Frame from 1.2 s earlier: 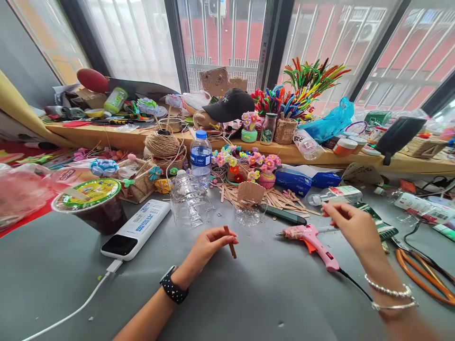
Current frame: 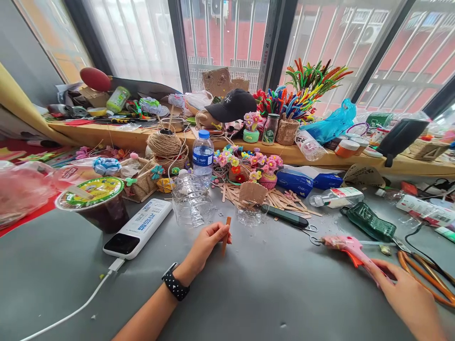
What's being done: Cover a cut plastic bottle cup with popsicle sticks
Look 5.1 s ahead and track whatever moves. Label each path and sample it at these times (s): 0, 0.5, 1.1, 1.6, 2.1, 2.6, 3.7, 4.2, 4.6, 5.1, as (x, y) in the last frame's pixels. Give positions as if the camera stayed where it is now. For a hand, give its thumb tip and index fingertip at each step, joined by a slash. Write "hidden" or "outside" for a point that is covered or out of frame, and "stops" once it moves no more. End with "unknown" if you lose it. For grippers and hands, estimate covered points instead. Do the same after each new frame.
wooden popsicle stick: (225, 237) (226, 237) (226, 238) (229, 232) (252, 231) (253, 234) (249, 234) (244, 227) (246, 231) (249, 236)
pink hot glue gun: (350, 247) (340, 223) (336, 221) stops
small silver scissors: (311, 233) (311, 233) (311, 236) (313, 249) (276, 246) (271, 250) (272, 250) (264, 258) stops
left hand: (230, 225)/(226, 238) (231, 225)/(227, 238) (232, 228)/(229, 240) (233, 229)/(234, 234) (256, 231)/(254, 242) (255, 234)/(252, 244) (250, 229)/(255, 237) (246, 224)/(246, 233) (250, 229)/(246, 240) (252, 232)/(247, 245)
right hand: (366, 261)/(367, 265) (349, 231)/(349, 235) (315, 238)/(315, 233) (316, 258)/(317, 258) (270, 254)/(273, 266) (269, 258)/(267, 277) (274, 254)/(269, 277) (260, 272)/(267, 287) (258, 268)/(267, 287) (260, 266)/(266, 289)

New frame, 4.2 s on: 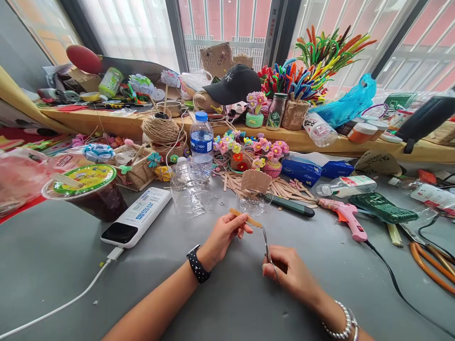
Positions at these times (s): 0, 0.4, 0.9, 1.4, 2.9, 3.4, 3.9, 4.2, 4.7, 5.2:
wooden popsicle stick: (246, 218) (248, 222) (251, 227) (247, 227) (252, 233) stops
left hand: (248, 214)/(248, 223) (253, 220)/(248, 231) (255, 223)/(250, 236) (253, 223)/(249, 236) (257, 229)/(252, 243) (257, 228)/(256, 241) (259, 231)/(252, 244) (260, 233)/(253, 246) (256, 229)/(250, 241) (258, 230)/(250, 242)
right hand: (263, 265)/(270, 278) (261, 260)/(269, 278) (263, 259)/(269, 280) (261, 257)/(268, 278) (263, 258)/(275, 282) (262, 256)/(272, 279) (263, 259)/(275, 281) (267, 258)/(266, 273) (261, 255)/(275, 274) (263, 256)/(279, 274)

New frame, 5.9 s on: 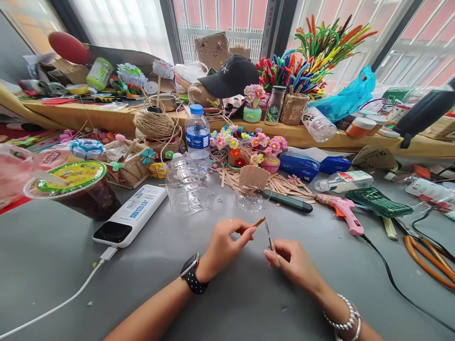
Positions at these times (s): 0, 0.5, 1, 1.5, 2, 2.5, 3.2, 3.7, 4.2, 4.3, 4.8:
left hand: (254, 229)/(254, 238) (259, 231)/(260, 242) (259, 231)/(257, 242) (260, 233)/(259, 247) (260, 236)/(259, 251) (258, 232)/(256, 248) (255, 228)/(255, 242) (257, 228)/(257, 245) (259, 233)/(255, 249) stops

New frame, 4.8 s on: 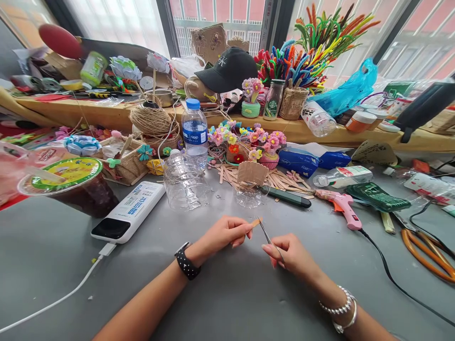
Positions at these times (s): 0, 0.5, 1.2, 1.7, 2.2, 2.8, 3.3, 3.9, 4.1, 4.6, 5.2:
wooden popsicle stick: (249, 227) (248, 227) (248, 226) (248, 222) (246, 217) (247, 223) (249, 227) stops
small silver scissors: (269, 241) (268, 240) (267, 240) (275, 236) (278, 232) (269, 243) (272, 244) (270, 244) stops
left hand: (253, 225)/(251, 242) (254, 225)/(251, 241) (253, 225)/(250, 241) (251, 220)/(252, 234) (246, 213)/(249, 227) (251, 220)/(246, 232) (254, 225)/(255, 237) (255, 225)/(253, 240) stops
right hand: (259, 247)/(274, 268) (257, 245)/(273, 267) (256, 245)/(274, 266) (269, 244)/(274, 257) (269, 237)/(284, 250) (257, 256)/(275, 262) (262, 253)/(284, 261) (259, 256)/(276, 263) (258, 255)/(277, 265) (259, 253)/(283, 257) (257, 253)/(275, 266)

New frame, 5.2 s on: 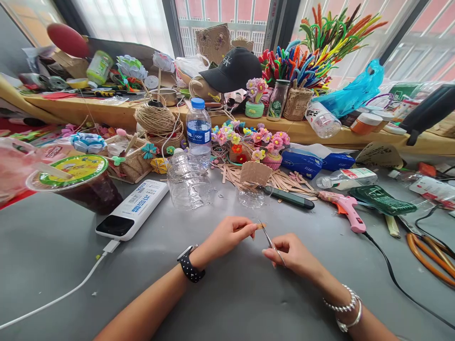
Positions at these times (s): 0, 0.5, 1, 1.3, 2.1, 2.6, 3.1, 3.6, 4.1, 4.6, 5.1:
small silver scissors: (271, 243) (272, 245) (271, 244) (271, 243) (271, 241) (268, 243) (268, 244) (268, 242) (269, 244) (271, 243) (290, 232)
left hand: (258, 225)/(254, 242) (259, 225)/(254, 242) (258, 224)/(253, 241) (258, 224)/(255, 241) (256, 218)/(254, 227) (263, 228)/(257, 244) (262, 229)/(254, 244) (263, 234)/(252, 249) (262, 230)/(251, 244) (260, 227)/(250, 242) (254, 219)/(248, 234)
right hand: (260, 253)/(278, 267) (262, 255)/(286, 258) (261, 254)/(280, 265) (265, 253)/(278, 271) (264, 249)/(274, 264) (260, 250)/(273, 264) (257, 251)/(280, 261) (264, 256)/(264, 272) (258, 253)/(281, 261) (269, 257)/(272, 276) (284, 245)/(288, 240)

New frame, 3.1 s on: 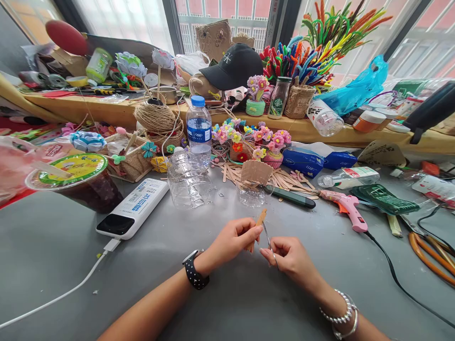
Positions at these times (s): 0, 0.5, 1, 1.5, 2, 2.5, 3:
wooden popsicle stick: (257, 226) (260, 230) (257, 226) (255, 226) (248, 220) stops
small silver scissors: (269, 243) (269, 242) (270, 243) (272, 243) (291, 232) stops
left hand: (263, 228)/(255, 243) (264, 233)/(253, 248) (262, 230)/(252, 243) (261, 226)/(250, 241) (254, 218)/(249, 233) stops
right hand: (258, 250)/(281, 260) (265, 255)/(265, 271) (258, 252)/(282, 260) (270, 257)/(273, 275) (285, 244)/(289, 239) (349, 224)/(348, 224) (397, 200)/(396, 203)

